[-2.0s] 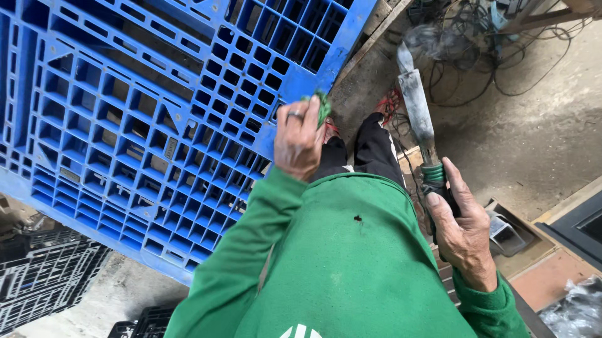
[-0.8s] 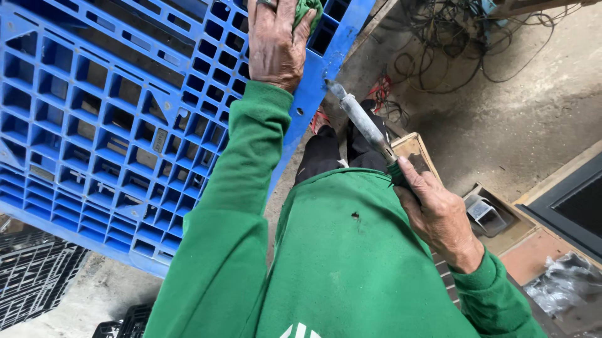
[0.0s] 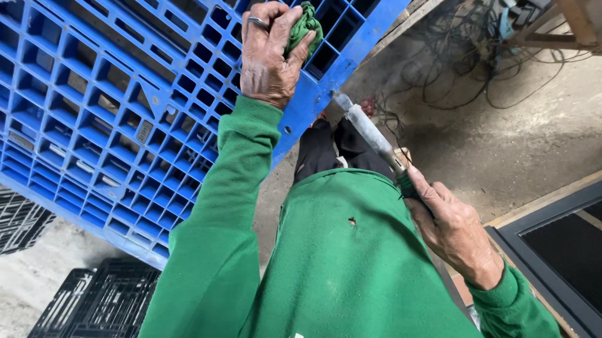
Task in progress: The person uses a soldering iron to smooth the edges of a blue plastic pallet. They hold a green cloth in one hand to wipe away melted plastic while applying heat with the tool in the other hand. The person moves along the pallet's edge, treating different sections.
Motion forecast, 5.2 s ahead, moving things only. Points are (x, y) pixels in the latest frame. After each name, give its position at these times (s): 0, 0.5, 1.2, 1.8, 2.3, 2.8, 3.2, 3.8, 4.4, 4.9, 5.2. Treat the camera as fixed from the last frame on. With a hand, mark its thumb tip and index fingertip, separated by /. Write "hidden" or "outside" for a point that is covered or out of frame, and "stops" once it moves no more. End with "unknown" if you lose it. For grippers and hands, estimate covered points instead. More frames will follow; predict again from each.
soldering iron with green handle: (390, 158) (391, 155) (372, 147) (363, 153) (370, 143) (356, 150) (352, 150) (354, 152) (348, 161) (353, 154) (360, 152)
left hand: (313, 39)/(299, 10) (312, 35)/(299, 8) (307, 29)/outside (307, 28)/outside (307, 29)/outside (306, 28)/outside (306, 30)/outside (307, 28)/(295, 5) (307, 27)/(295, 5) unknown
right hand: (408, 206)/(410, 165) (407, 207)/(411, 161) (384, 197)/(389, 154) (380, 208)/(383, 157) (382, 199)/(389, 152) (369, 204)/(374, 157) (364, 205)/(370, 159) (368, 209)/(372, 160) (360, 219)/(366, 168) (365, 211)/(373, 161) (371, 207)/(379, 158)

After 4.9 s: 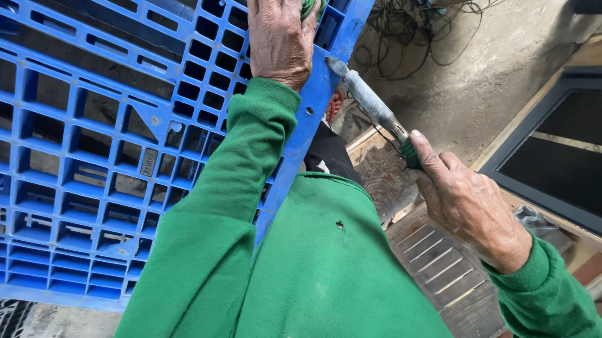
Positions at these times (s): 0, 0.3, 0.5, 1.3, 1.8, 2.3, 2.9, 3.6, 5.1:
soldering iron with green handle: (393, 127) (401, 122) (409, 119) (385, 141) (373, 147) (372, 151) (373, 152) (371, 157) (368, 161)
crumpled green cloth: (312, 7) (312, 8) (313, 10) outside outside outside outside outside outside
right hand: (419, 182)/(418, 129) (424, 177)/(425, 124) (431, 174)/(433, 121) (390, 185)/(402, 149) (389, 190)/(381, 158) (393, 191)/(374, 161) (393, 188)/(374, 160) (396, 193)/(371, 167) (392, 198)/(368, 170)

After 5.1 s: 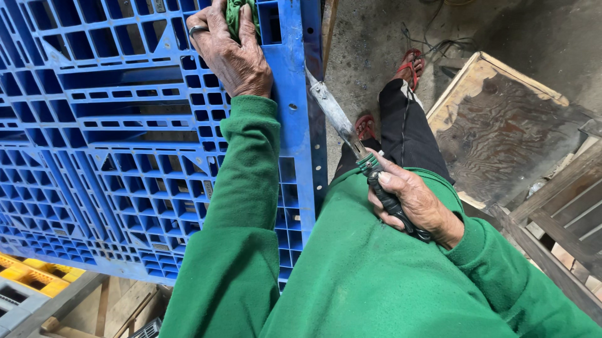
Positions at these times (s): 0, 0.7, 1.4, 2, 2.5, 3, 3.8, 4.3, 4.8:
soldering iron with green handle: (355, 143) (371, 145) (375, 87) (375, 66) (365, 73) (367, 60) (363, 76) (357, 82) (365, 84)
crumpled green cloth: (241, 16) (240, 19) (239, 22) (239, 21) (234, 19) (225, 15) (230, 14) stops
left hand: (245, 9)/outside (246, 9)/outside (247, 15)/(222, 1) (249, 21)/(220, 3) (245, 20)/(215, 2) (237, 17)/outside (241, 17)/outside stops
right hand: (383, 176)/(365, 150) (396, 188)/(392, 148) (411, 133)/(396, 87) (423, 108)/(396, 54) (404, 114)/(392, 64) (408, 108)/(392, 52) (400, 121)/(376, 66) (393, 126)/(371, 74) (400, 134)/(382, 78)

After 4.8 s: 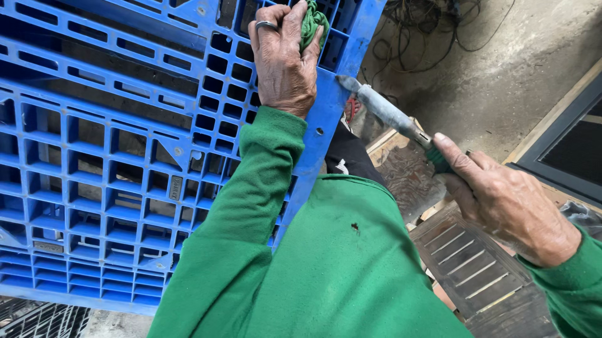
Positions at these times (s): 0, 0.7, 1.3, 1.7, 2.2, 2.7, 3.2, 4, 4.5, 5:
soldering iron with green handle: (418, 135) (431, 140) (435, 142) (420, 146) (437, 165) (437, 157) (434, 154) (429, 148) (430, 146) (426, 164)
crumpled green cloth: (314, 25) (316, 23) (322, 22) (334, 11) (375, 44) (365, 47) (384, 57) (366, 7) (364, 8) (360, 9)
left hand: (323, 29)/outside (325, 27)/outside (328, 24)/outside (338, 21)/outside (370, 56)/(379, 26) (361, 65)/(361, 42) (381, 74)/(382, 55) outside stops
right hand: (443, 189)/(437, 135) (457, 187)/(453, 139) (465, 184)/(458, 136) (449, 188)/(438, 146) (446, 216)/(456, 177) (443, 206)/(455, 172) (456, 203)/(442, 168) (465, 182)/(437, 181) (466, 174)/(456, 206) (435, 207)/(443, 170)

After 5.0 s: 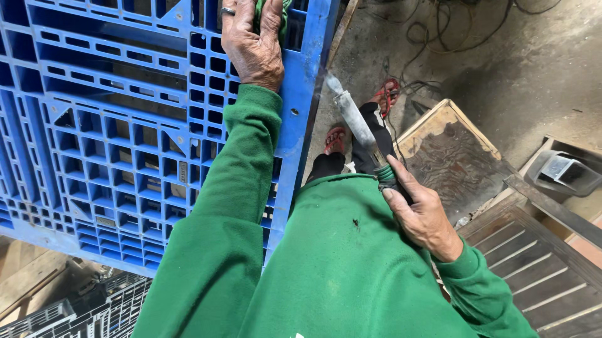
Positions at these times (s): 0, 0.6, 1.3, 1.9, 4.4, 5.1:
soldering iron with green handle: (373, 151) (370, 135) (368, 119) (361, 114) hidden hidden
crumpled green cloth: (274, 13) (268, 19) (268, 24) (263, 20) hidden hidden
left hand: outside (272, 1)/outside (270, 10)/(266, 2) (270, 7)/outside (330, 64)/(302, 58) (326, 8)/outside
right hand: (385, 194)/(390, 156) (391, 180)/(387, 139) (399, 169)/(389, 120) (392, 163)/(382, 114) unknown

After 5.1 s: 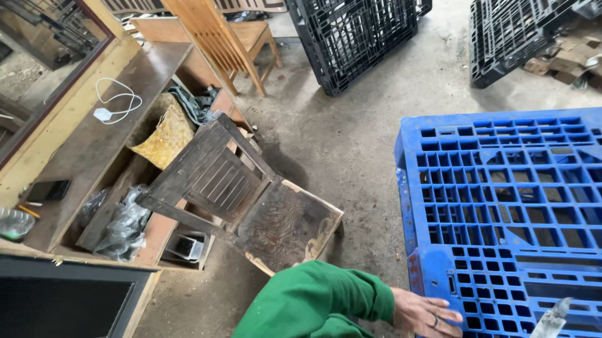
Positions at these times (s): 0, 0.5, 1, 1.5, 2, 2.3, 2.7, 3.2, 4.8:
soldering iron with green handle: hidden (448, 243) (426, 223) (434, 215) (475, 259) (529, 309) outside (450, 312) (430, 298)
crumpled green cloth: hidden (292, 150) (333, 217) (362, 213) (395, 272) (440, 252) (511, 237) (504, 220) (456, 155)
left hand: (424, 337)/outside (299, 154)/(297, 147) (335, 215)/(337, 212) (374, 204)/(373, 207) (408, 266)/(404, 266) (443, 273)/(431, 265) (486, 235)/(509, 225) (484, 221)/(499, 216) (464, 150)/(461, 150)

